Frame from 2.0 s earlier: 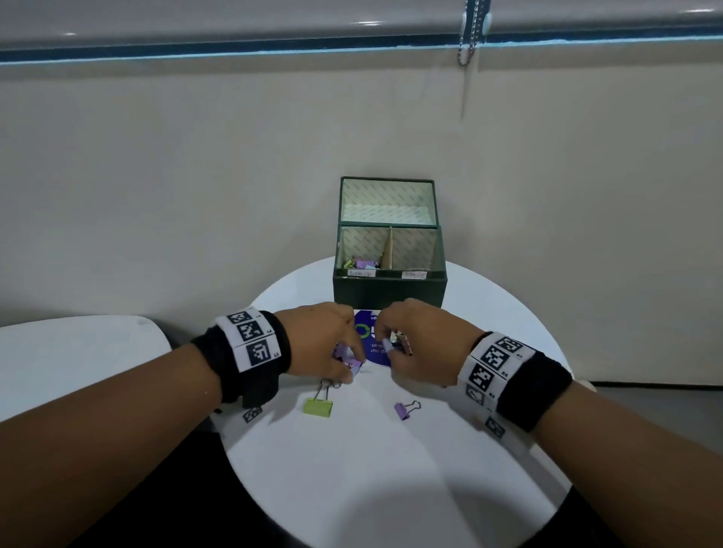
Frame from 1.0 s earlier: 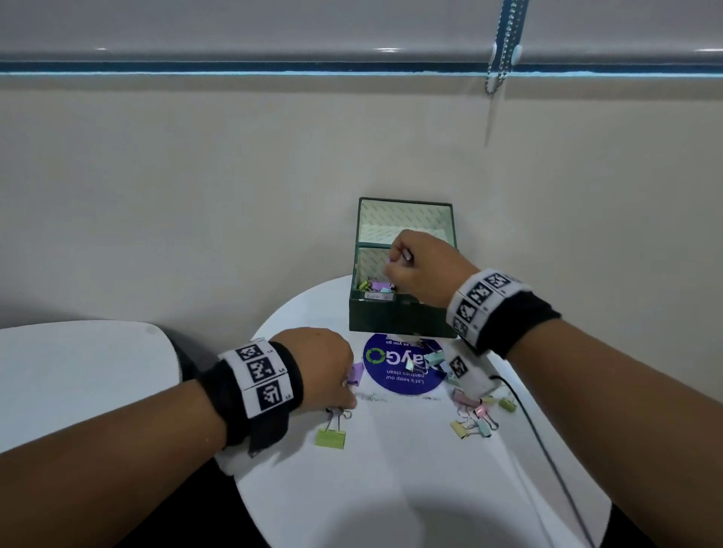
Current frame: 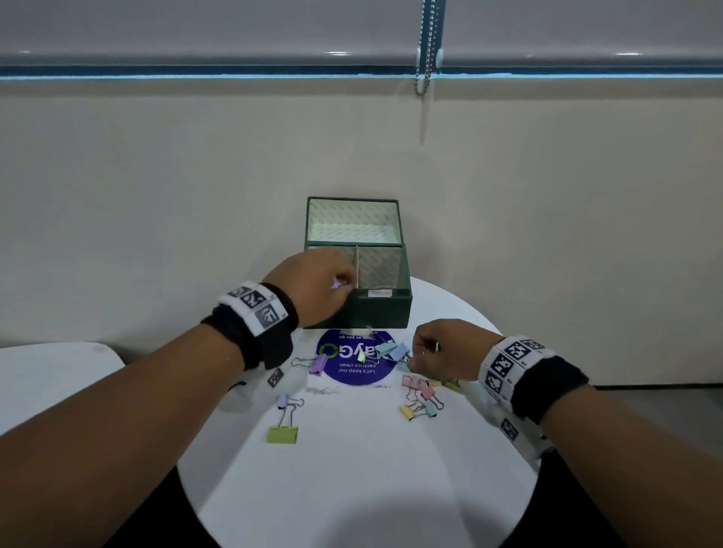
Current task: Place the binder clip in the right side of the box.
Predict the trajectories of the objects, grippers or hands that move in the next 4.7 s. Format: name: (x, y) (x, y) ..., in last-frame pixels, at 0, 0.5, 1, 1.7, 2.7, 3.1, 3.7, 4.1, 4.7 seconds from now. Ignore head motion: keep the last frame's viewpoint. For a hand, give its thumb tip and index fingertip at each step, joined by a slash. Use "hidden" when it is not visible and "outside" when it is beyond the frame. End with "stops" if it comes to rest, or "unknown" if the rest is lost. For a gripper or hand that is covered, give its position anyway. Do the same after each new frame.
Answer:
left hand: (350, 284)/(357, 280) (376, 361)/(378, 355) (402, 355)/(417, 366) (386, 366)/(396, 355) (305, 299)/(309, 300) (309, 432)/(314, 369) (330, 398)/(331, 385) (372, 382)/(388, 388) (414, 394)/(407, 394)
right hand: (410, 361)/(421, 362) (435, 347)/(422, 349) (443, 343)/(423, 343) (443, 325)/(425, 333) (405, 300)/(392, 303) (345, 269)/(325, 264) (433, 391)/(437, 385) (434, 385)/(423, 375) (461, 366)/(468, 362)

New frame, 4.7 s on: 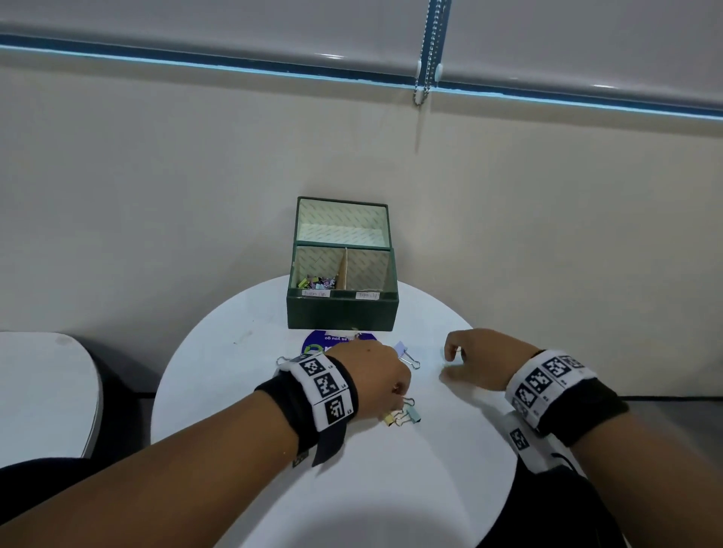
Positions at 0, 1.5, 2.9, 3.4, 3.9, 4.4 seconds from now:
large lime green binder clip: (273, 436) (273, 436) (301, 378) (295, 285) (346, 271) hidden
large purple binder clip: hidden (309, 362) hidden hidden (328, 261) hidden
yellow binder clip: (390, 418) (390, 418) (321, 257) hidden hidden hidden
mint green binder clip: (372, 349) (372, 349) (372, 349) (372, 349) (372, 349) (354, 316)
light blue binder clip: (401, 350) (401, 350) (401, 350) (401, 350) (395, 349) (404, 332)
left hand: (401, 396)/(393, 396) (316, 344)/(326, 339) (311, 393)/(302, 372) (307, 296)/(297, 281) (348, 270)/(339, 258) (376, 403)/(395, 356)
right hand: (445, 370)/(453, 366) (431, 426)/(417, 410) (321, 263)/(316, 246) (397, 336)/(396, 334) (390, 354)/(383, 344) (407, 338)/(398, 333)

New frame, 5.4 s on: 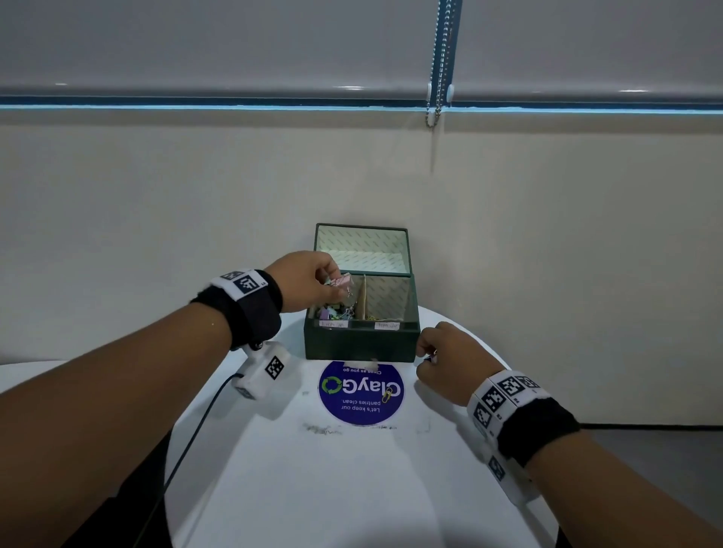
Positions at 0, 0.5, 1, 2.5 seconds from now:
light blue binder clip: (430, 357) (421, 307) (370, 315) hidden
left hand: (348, 295)/(338, 285) (314, 292)/(309, 254) (310, 314)/(312, 260) (190, 455)/(200, 462)
right hand: (424, 361)/(418, 359) (413, 309)/(421, 304) (385, 379)/(375, 379) (493, 285)/(475, 303)

